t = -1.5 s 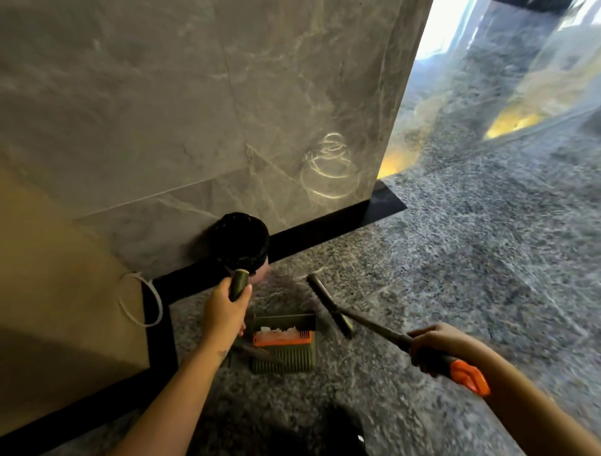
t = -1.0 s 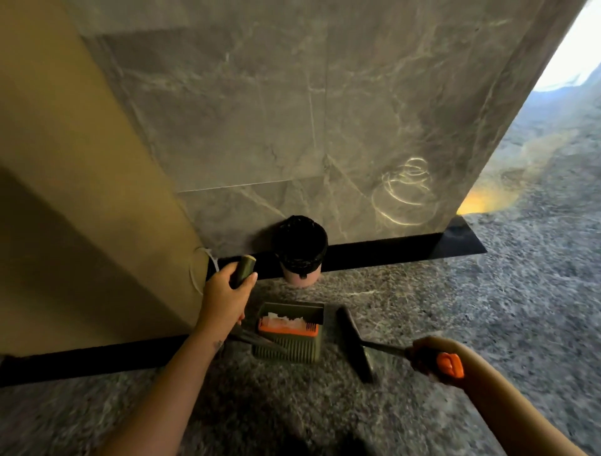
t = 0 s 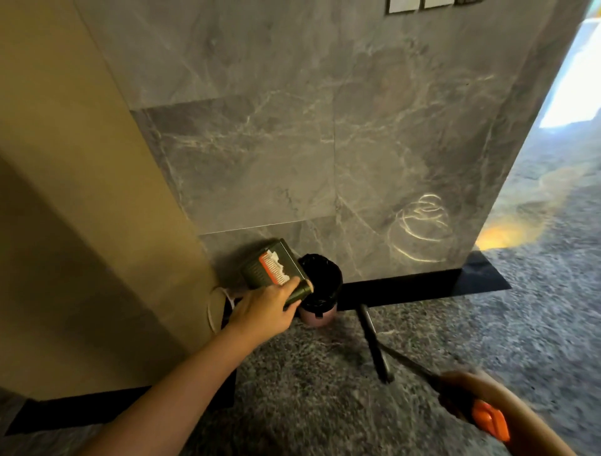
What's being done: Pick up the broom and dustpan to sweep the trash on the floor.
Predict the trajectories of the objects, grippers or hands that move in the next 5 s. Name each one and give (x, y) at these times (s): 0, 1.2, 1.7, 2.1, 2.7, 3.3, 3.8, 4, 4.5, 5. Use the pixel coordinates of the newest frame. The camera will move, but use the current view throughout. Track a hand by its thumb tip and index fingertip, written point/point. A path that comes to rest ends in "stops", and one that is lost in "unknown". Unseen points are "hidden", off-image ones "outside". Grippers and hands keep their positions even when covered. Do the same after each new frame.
broom with orange-tipped handle: (408, 364) (375, 322) (378, 322) (383, 322) (378, 326) (380, 329) (376, 327) (374, 329) (367, 325) (514, 382)
long-handled dustpan with orange comb: (276, 271) (299, 266) (309, 263) (313, 259) (304, 260) (309, 263) (300, 263) (295, 260) (294, 308) (410, 314)
clump of white paper scraps: (274, 265) (310, 277) (317, 276) (321, 277) (322, 284) (326, 287) hidden hidden hidden hidden
left hand: (301, 297)/(301, 271) (318, 323)/(333, 299) (315, 344)/(333, 325) (301, 337)/(324, 323) (306, 322)/(324, 300) (304, 320)/(324, 298) (281, 333)/(300, 305) (295, 302)/(305, 275) (268, 240)/(261, 235) (421, 259)/(413, 246)
right hand: (439, 394)/(441, 399) (409, 397)/(399, 361) (407, 389)/(400, 360) (412, 388)/(402, 359) (408, 390)/(401, 356) (411, 395)/(402, 361) (410, 395)/(403, 360) (407, 394)/(398, 359) (400, 394)/(393, 356) outside/(526, 434)

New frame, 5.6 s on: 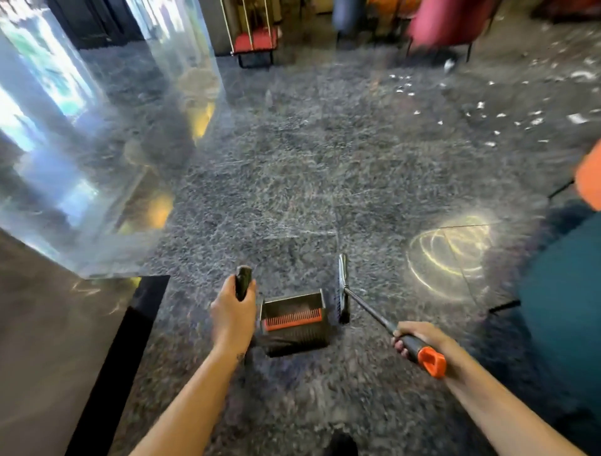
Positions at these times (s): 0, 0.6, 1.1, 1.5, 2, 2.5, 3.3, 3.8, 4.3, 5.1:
broom with orange-tipped handle: (374, 314) (439, 183) (462, 130) (482, 92) (510, 60) (546, 47) (533, 52) (519, 41) (525, 33) (499, 26)
long-handled dustpan with orange comb: (294, 323) (384, 168) (410, 120) (440, 77) (467, 44) (495, 41) (504, 32) (501, 32) (497, 32) (463, 25)
left hand: (251, 280)/(249, 287) (373, 135)/(369, 129) (410, 92)/(411, 84) (442, 52)/(442, 41) (469, 30)/(473, 20) (493, 31)/(500, 23) (505, 25)/(515, 20) (506, 25)/(515, 20) (499, 26)/(509, 19) (457, 23)/(462, 13)
right hand: (394, 337)/(397, 337) (449, 205)/(444, 201) (465, 142)/(463, 147) (489, 99)/(485, 104) (512, 63)/(510, 71) (547, 49)/(547, 55) (529, 53)/(530, 61) (527, 38)/(525, 46) (530, 31)/(527, 39) (503, 30)/(504, 27)

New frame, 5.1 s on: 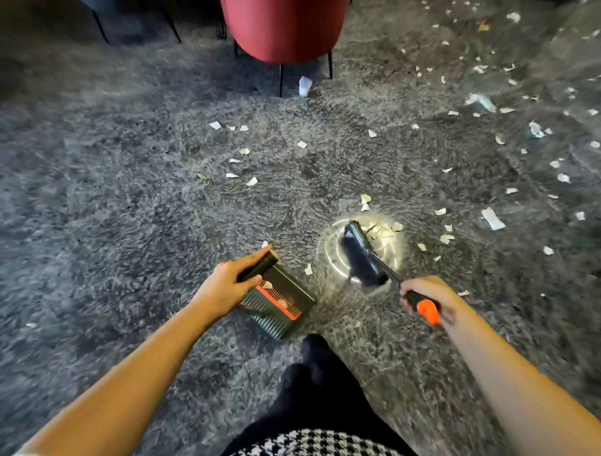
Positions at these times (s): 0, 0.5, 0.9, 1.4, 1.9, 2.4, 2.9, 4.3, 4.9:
broom with orange-tipped handle: (387, 271) (336, 287) (342, 278) (329, 249) (309, 248) (301, 230) (294, 263) (274, 130) (221, 66)
long-handled dustpan with orange comb: (277, 302) (269, 283) (270, 281) (250, 292) (248, 297) (240, 294) (238, 292) (190, 154) (154, 98)
left hand: (258, 276)/(263, 238) (263, 241)/(273, 212) (254, 242)/(264, 213) (224, 260)/(228, 227) (214, 272)/(217, 239) (200, 267)/(192, 238) (203, 257)/(194, 229) (143, 127)/(132, 102) (116, 77)/(113, 57)
right hand: (400, 292)/(401, 294) (358, 331)/(359, 326) (395, 309)/(372, 286) (347, 278)/(340, 274) (340, 256)/(331, 257) (317, 251)/(311, 244) (330, 272)/(310, 260) (295, 133)/(294, 134) (228, 71)/(226, 65)

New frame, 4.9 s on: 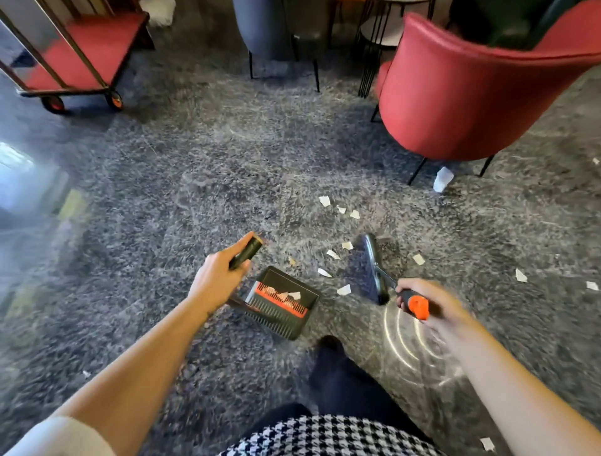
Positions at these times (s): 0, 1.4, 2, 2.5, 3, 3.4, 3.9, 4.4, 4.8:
broom with orange-tipped handle: (389, 280) (256, 273) (282, 274) (267, 263) (297, 226) (354, 174) (358, 131) (298, 112) (283, 110)
long-handled dustpan with orange comb: (280, 302) (211, 246) (197, 243) (205, 244) (222, 226) (270, 158) (289, 115) (270, 86) (263, 85)
white paper scrap: (344, 290) (344, 290) (344, 290) (226, 253) hidden hidden hidden hidden hidden
white paper scrap: (325, 200) (325, 200) (325, 200) (325, 200) (325, 200) (325, 200) (325, 200) (295, 91) hidden
left hand: (244, 262)/(250, 231) (219, 202)/(235, 182) (206, 211)/(224, 185) (211, 205)/(229, 181) (216, 172)/(229, 155) (262, 125)/(274, 106) (286, 87)/(299, 75) (278, 69)/(295, 53) (280, 66)/(295, 52)
right hand: (397, 288)/(399, 291) (265, 319)/(276, 293) (285, 323)/(293, 305) (279, 296)/(274, 290) (304, 261)/(303, 255) (358, 199)/(357, 196) (354, 149)/(355, 148) (283, 133)/(285, 123) (278, 123)/(283, 125)

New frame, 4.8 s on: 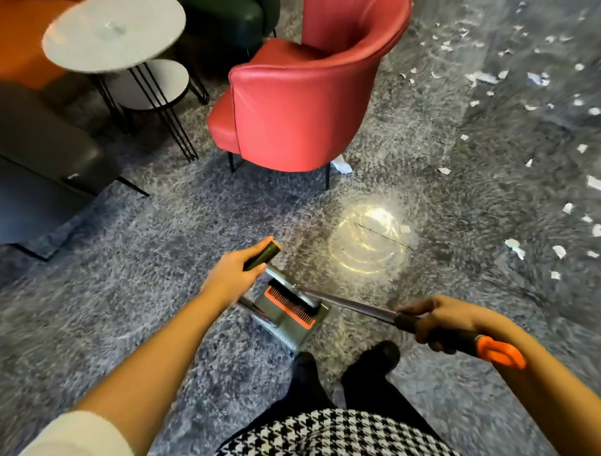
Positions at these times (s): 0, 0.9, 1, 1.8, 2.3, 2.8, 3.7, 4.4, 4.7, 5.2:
broom with orange-tipped handle: (359, 307) (450, 200) (456, 164) (420, 116) (426, 143) (443, 148) (475, 167) (504, 157) (545, 143) (586, 105)
long-handled dustpan with orange comb: (290, 311) (361, 212) (376, 185) (382, 123) (374, 128) (377, 134) (428, 140) (433, 142) (463, 123) (520, 76)
white plastic cup: (342, 165) (342, 165) (342, 165) (342, 165) (354, 193) (362, 203) (374, 218) (369, 213) (388, 201) (421, 169)
white paper scrap: (406, 228) (406, 228) (406, 228) (406, 228) (406, 228) (406, 228) (458, 148) hidden hidden hidden
left hand: (264, 265)/(272, 234) (332, 175)/(335, 147) (342, 154)/(343, 127) (351, 101)/(350, 81) (352, 95)/(350, 78) (361, 103)/(363, 81) (433, 109)/(449, 95) (438, 106)/(458, 90) (466, 85)/(489, 63) (518, 54)/(534, 42)
right hand: (420, 337)/(397, 324) (479, 217)/(468, 212) (480, 185)/(473, 182) (439, 137)/(440, 133) (461, 160)/(454, 160) (497, 161)/(472, 152) (474, 195)/(474, 192) (528, 182)/(518, 176) (565, 163)/(557, 163) (586, 117)/(581, 124)

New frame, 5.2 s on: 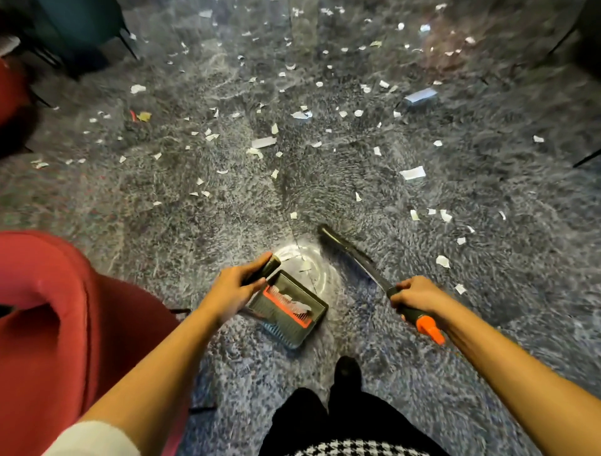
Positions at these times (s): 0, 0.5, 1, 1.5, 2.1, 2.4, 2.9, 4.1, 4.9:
broom with orange-tipped handle: (377, 277) (339, 275) (330, 293) (438, 305) (525, 274) (484, 281) (463, 269) (571, 163) (513, 173)
long-handled dustpan with orange comb: (288, 308) (272, 274) (251, 270) (317, 245) (424, 225) (428, 221) (413, 215) (454, 136) (455, 132)
white plastic cup: (285, 299) (271, 267) (252, 259) (323, 238) (442, 216) (448, 209) hidden hidden hidden
pale crumpled paper scrap: (415, 293) (415, 293) (415, 293) (415, 293) (415, 293) (415, 293) (426, 220) (465, 138) (465, 134)
left hand: (263, 282)/(268, 253) (240, 229)/(248, 207) (241, 225)/(253, 204) (321, 214)/(338, 200) (422, 191)/(447, 176) (435, 185)/(460, 172) (436, 180)/(460, 168) (443, 109)/(456, 98) (443, 105)/(458, 94)
right hand: (392, 306)/(392, 303) (352, 313)/(350, 310) (357, 342)/(354, 311) (457, 353)/(452, 332) (514, 300)/(516, 300) (473, 313)/(473, 314) (483, 318)/(478, 295) (576, 180)/(578, 175) (509, 200)/(505, 202)

